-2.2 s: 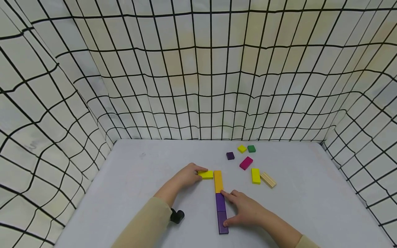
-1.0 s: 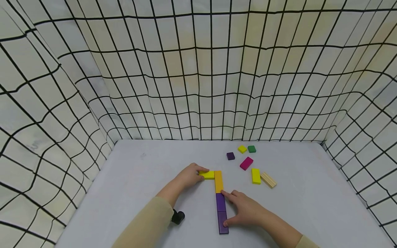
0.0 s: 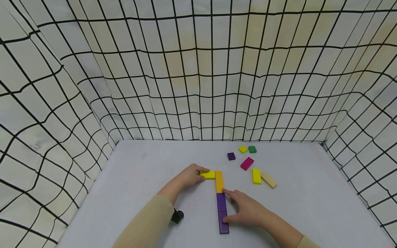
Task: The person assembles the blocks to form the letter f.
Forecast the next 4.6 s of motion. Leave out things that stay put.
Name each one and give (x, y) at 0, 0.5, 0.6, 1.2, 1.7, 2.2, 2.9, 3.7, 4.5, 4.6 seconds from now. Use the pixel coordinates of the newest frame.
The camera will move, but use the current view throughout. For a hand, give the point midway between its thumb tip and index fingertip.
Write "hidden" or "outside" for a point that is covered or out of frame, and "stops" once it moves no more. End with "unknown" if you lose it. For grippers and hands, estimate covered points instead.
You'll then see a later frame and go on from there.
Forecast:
natural wood rectangular block: (269, 180) (269, 180) (269, 180) (269, 180) (268, 180) (269, 180) (274, 176) (246, 172) (231, 175) (231, 175)
right hand: (214, 204) (216, 200) (219, 197) (254, 179) (259, 178) (260, 180) (265, 177) (238, 172) (224, 175) (224, 175)

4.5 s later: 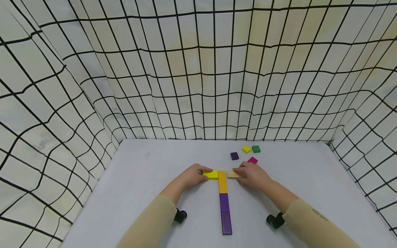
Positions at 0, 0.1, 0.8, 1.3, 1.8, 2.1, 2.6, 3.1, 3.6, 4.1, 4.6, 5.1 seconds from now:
right hand: (227, 175) (227, 175) (225, 175) (224, 174) (224, 174) (224, 173) (234, 170) (250, 167) (251, 172) (251, 176) (253, 173) (252, 163)

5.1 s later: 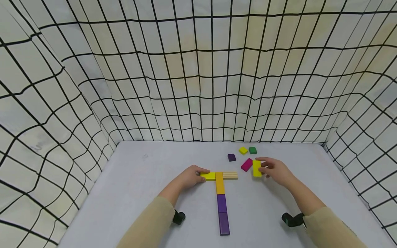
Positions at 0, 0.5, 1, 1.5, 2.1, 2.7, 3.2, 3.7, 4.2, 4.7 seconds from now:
yellow rectangular block: (257, 169) (245, 163) (225, 161) (218, 163) stops
right hand: (249, 164) (237, 158) (217, 156) (210, 158) (211, 160) (211, 162) (210, 162) (211, 159) (221, 160) (240, 160)

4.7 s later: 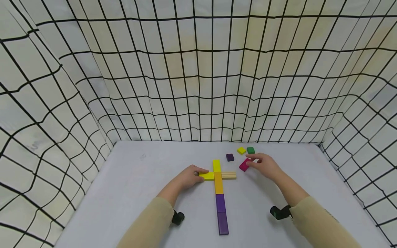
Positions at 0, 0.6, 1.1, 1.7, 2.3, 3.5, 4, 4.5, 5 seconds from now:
magenta rectangular block: (245, 165) (245, 165) (246, 164) (246, 164) (245, 164) (230, 153) (219, 152) stops
right hand: (238, 160) (238, 161) (239, 164) (238, 163) (238, 160) (223, 149) (213, 148) (212, 150) (212, 151)

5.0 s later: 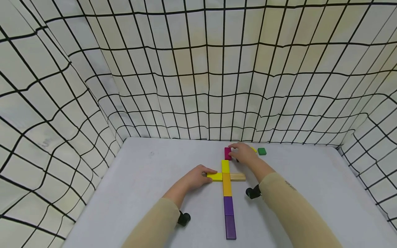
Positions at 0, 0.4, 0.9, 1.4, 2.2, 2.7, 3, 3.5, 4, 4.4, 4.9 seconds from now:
right hand: (221, 151) (220, 153) (220, 154) (220, 153) (220, 154) (220, 154) (220, 155) (220, 154) (227, 152) (233, 153) (232, 158)

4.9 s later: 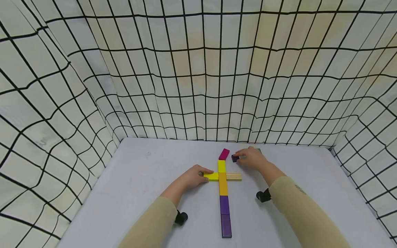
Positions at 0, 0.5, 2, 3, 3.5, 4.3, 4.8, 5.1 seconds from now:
small dark purple square block: (235, 158) (234, 156) (233, 149) stops
right hand: (228, 158) (228, 155) (227, 148) (224, 148) (223, 148) (223, 147) (224, 145) (229, 145)

